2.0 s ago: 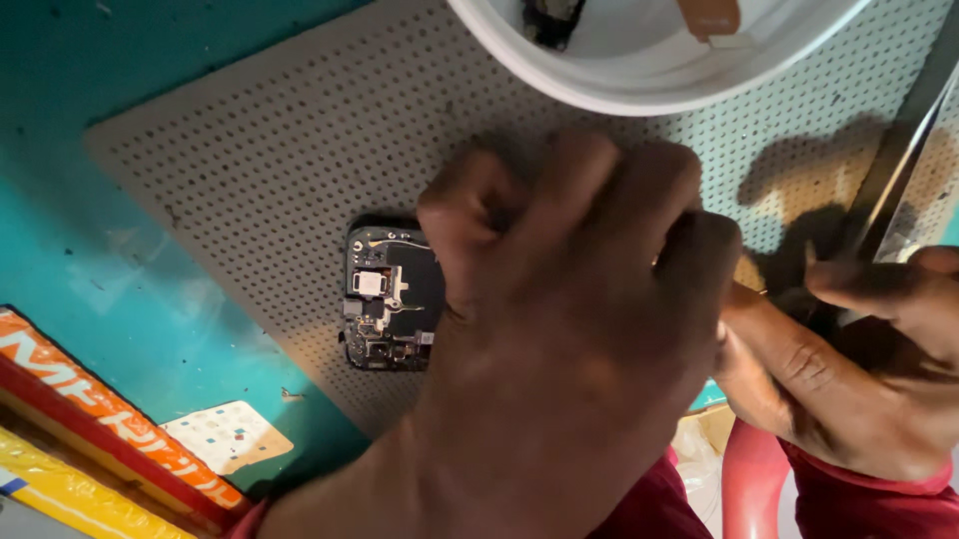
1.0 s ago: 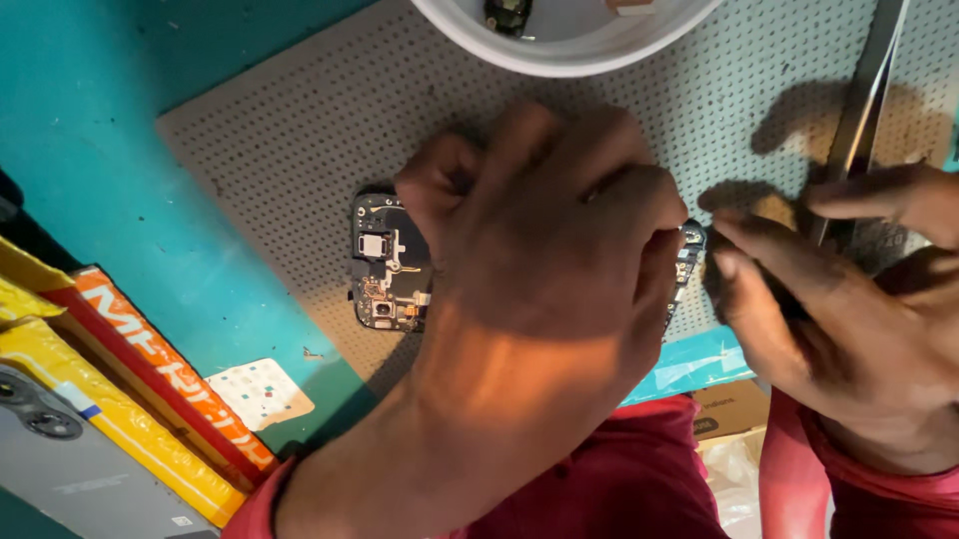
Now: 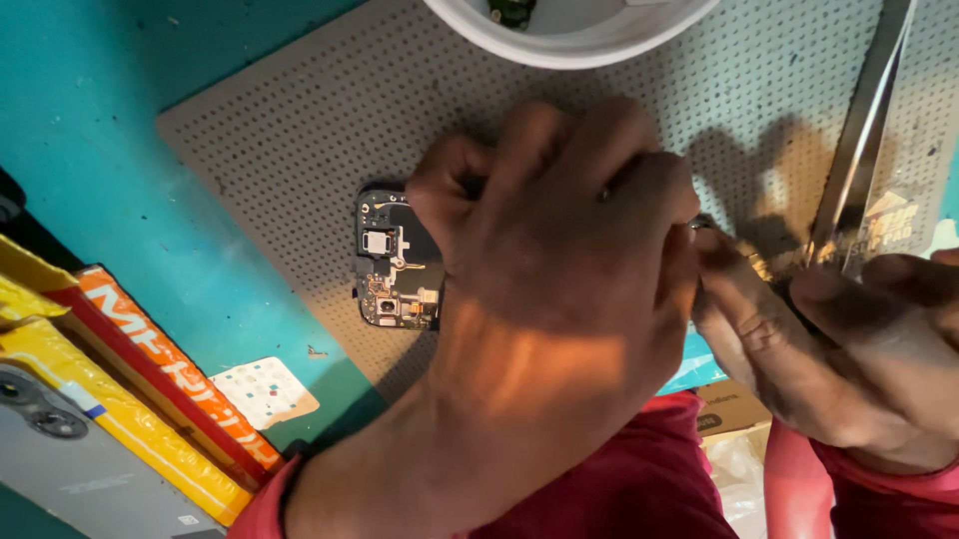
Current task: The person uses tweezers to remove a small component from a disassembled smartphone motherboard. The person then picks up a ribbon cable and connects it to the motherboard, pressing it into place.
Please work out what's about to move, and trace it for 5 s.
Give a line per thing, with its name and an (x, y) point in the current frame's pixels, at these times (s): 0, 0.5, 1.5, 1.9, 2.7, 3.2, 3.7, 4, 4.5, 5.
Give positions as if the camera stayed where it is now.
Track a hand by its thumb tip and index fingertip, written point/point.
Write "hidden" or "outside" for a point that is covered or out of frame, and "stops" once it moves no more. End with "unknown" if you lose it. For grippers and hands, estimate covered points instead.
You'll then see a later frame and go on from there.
left hand: (663, 234)/(656, 254) (680, 253)/(675, 260) (681, 276)/(682, 288) (683, 279)/(674, 294) (675, 278)/(678, 306) (722, 272)/(728, 291) (733, 262)/(737, 261) (760, 241)/(753, 233) (704, 220)/(703, 204) (739, 268)/(731, 272)
right hand: (723, 284)/(716, 271) (741, 249)/(723, 225) (723, 222)/(728, 212) (717, 221)/(727, 215) (707, 204)/(704, 206) (711, 213)/(710, 211) (722, 212)/(719, 209) (692, 250)/(700, 230) (692, 281)/(705, 241) (713, 240)/(730, 209)

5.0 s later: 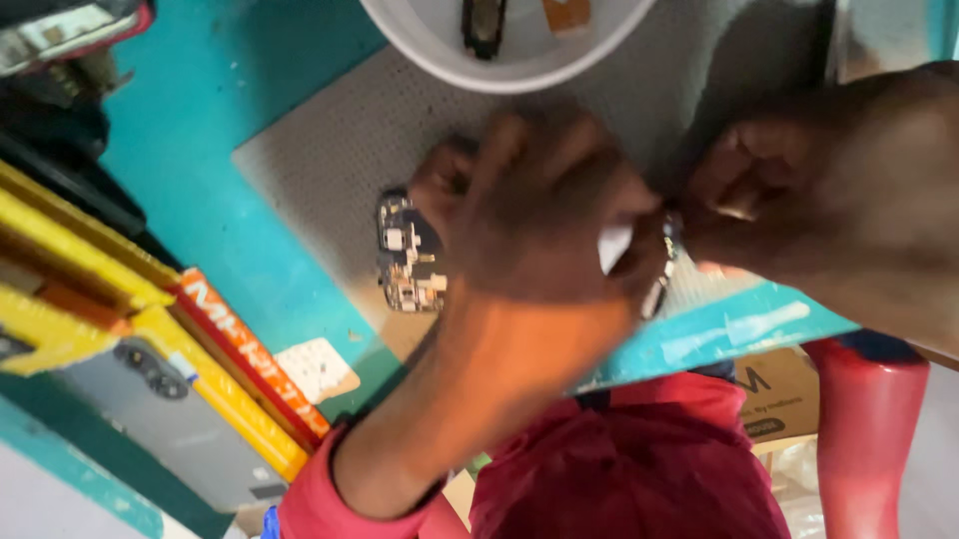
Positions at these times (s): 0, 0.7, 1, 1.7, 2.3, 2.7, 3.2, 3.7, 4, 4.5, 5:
disassembled smartphone chassis with motherboard: (526, 259) (526, 259) (546, 274) (615, 296) (613, 299) (609, 300) (604, 297) stops
left hand: (650, 229)/(629, 227) (652, 230)/(643, 223) (710, 291)/(696, 242) (779, 383)/(824, 368) (747, 419)/(777, 383) (757, 424)/(785, 383) (757, 419)/(781, 375) (757, 409)/(780, 381) (760, 406)/(784, 378) (732, 385)/(777, 363) (733, 407)/(777, 357)
right hand: (677, 224)/(690, 196) (644, 319)/(687, 206) (684, 334)/(772, 211) (804, 322)/(809, 291) (825, 375)/(818, 303) (826, 371)/(814, 307) (822, 358)/(808, 302) (820, 367)/(809, 304) (815, 378)/(809, 306) (820, 336)/(810, 281) (810, 344)/(822, 283)

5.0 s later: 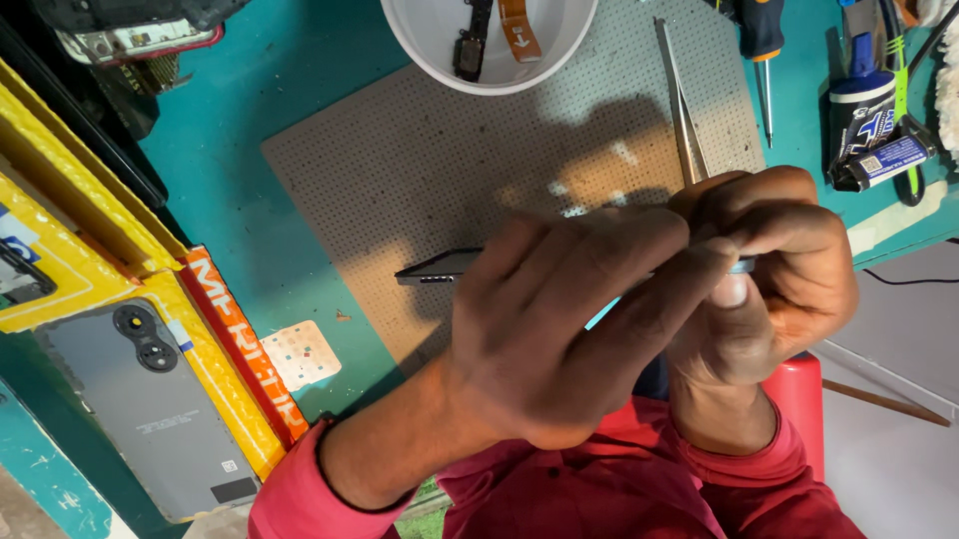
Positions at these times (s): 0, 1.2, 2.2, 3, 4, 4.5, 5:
disassembled smartphone chassis with motherboard: (572, 262) (572, 261) (572, 242) (598, 248) (604, 243) stops
left hand: (676, 304)/(702, 246) (678, 277)/(701, 228) (624, 226)/(667, 179) (702, 258)/(720, 231) (709, 283)/(729, 253) (712, 282)/(725, 264) (719, 273)/(738, 247)
right hand: (727, 273)/(732, 241) (726, 258)/(718, 237) (709, 187)/(694, 179) (739, 247)/(741, 239) (747, 267)/(749, 258) (751, 272)/(749, 258) (760, 263)/(756, 252)

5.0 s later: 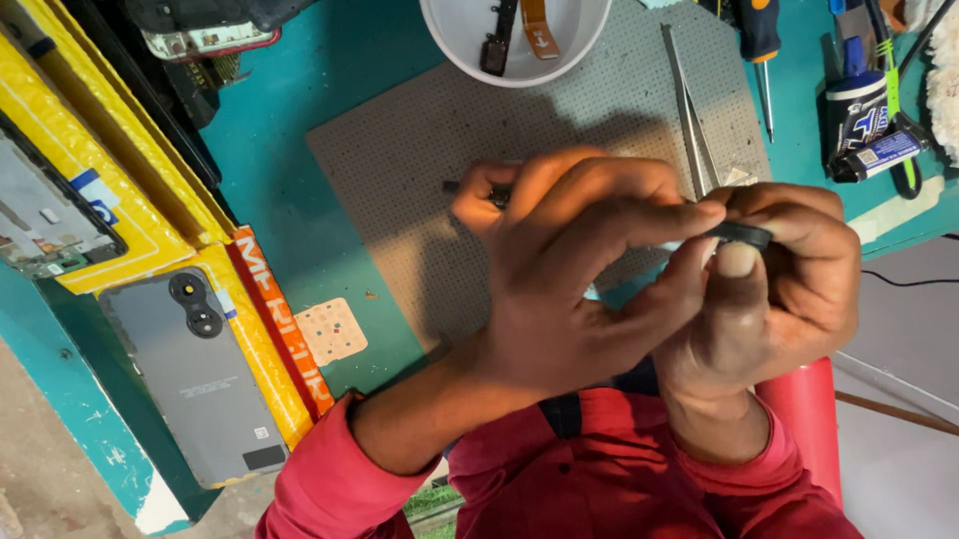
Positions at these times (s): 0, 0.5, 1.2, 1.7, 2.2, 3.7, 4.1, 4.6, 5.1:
disassembled smartphone chassis with motherboard: (604, 216) (597, 218) (573, 215) (609, 236) (649, 258) (665, 261) (664, 267) (664, 266) (660, 250)
left hand: (700, 243)/(708, 210) (670, 220)/(716, 171) (617, 196)/(672, 151) (629, 196)/(687, 170) (721, 303)/(761, 239) (732, 316)/(785, 277) (731, 315)/(791, 306) (753, 331)/(794, 300) (755, 376)/(776, 359)
right hand: (742, 239)/(744, 235) (741, 212)/(727, 208) (713, 196)/(710, 171) (733, 248)/(729, 203) (738, 305)/(781, 271) (766, 333)/(788, 282) (770, 344)/(792, 294) (783, 352)/(795, 290) (792, 378)/(799, 316)

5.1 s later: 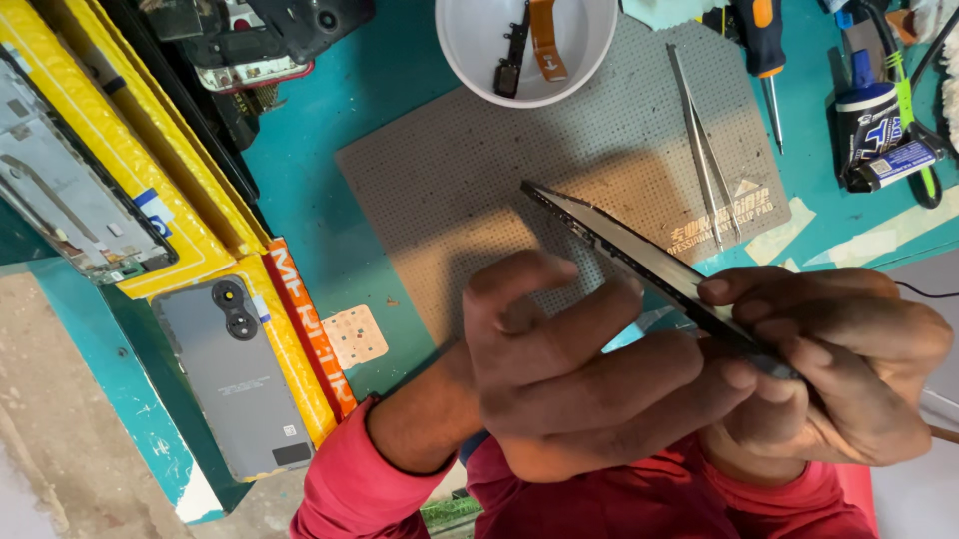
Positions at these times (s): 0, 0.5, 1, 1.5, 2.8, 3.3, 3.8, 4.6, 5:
disassembled smartphone chassis with motherboard: (644, 266) (643, 261) (644, 258) (640, 264) (635, 258) (639, 264) (632, 265) (559, 255) (562, 250)
left hand: (732, 388)/(746, 371) (707, 362)/(745, 365) (680, 354)/(735, 362) (701, 363)/(742, 373) (678, 355)/(706, 344) (675, 332)/(744, 333) (648, 316)/(695, 292) (555, 328)/(502, 241) (523, 326)/(487, 251)
right hand: (767, 391)/(777, 332) (763, 390)/(771, 330) (765, 393)/(780, 331) (757, 398)/(779, 340) (758, 386)/(755, 335) (769, 340)/(746, 302) (789, 248)/(764, 218) (642, 226)/(660, 162) (653, 252)/(670, 172)

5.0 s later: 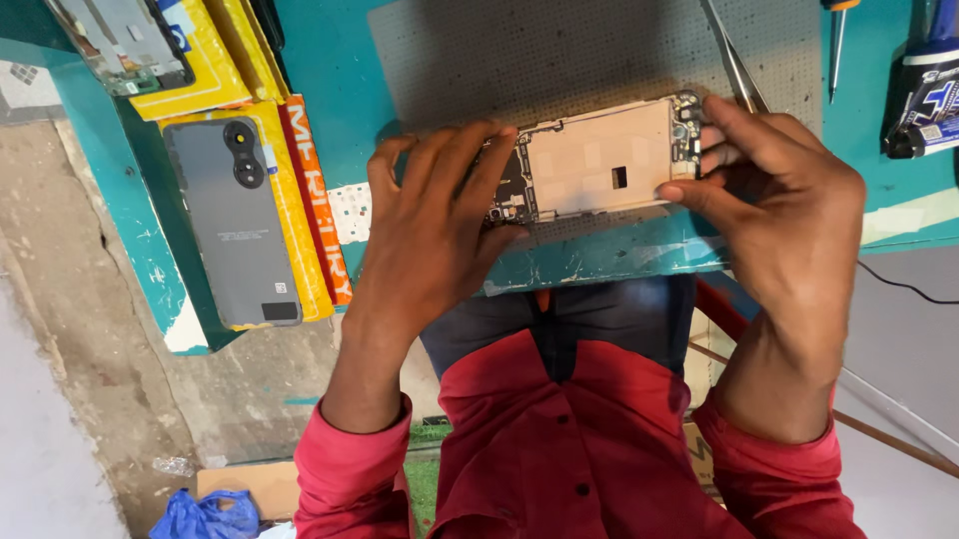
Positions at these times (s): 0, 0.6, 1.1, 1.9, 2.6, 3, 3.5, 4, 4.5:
disassembled smartphone chassis with motherboard: (578, 162) (591, 166) (548, 153) stops
left hand: (520, 241)/(504, 138) (482, 201)/(467, 172) (497, 229)/(436, 102) (516, 228)/(478, 117) (515, 220)/(489, 134) (503, 155)/(492, 99) (499, 122)/(505, 108) (513, 112)/(506, 108) (510, 227)/(452, 116)
right hand: (668, 184)/(705, 97) (711, 157)/(770, 109) (648, 181)/(680, 84) (631, 190)/(666, 114) (639, 193)/(674, 116) (639, 191)/(674, 114) (632, 190)/(674, 116) (629, 192)/(671, 116) (710, 143)/(750, 91)

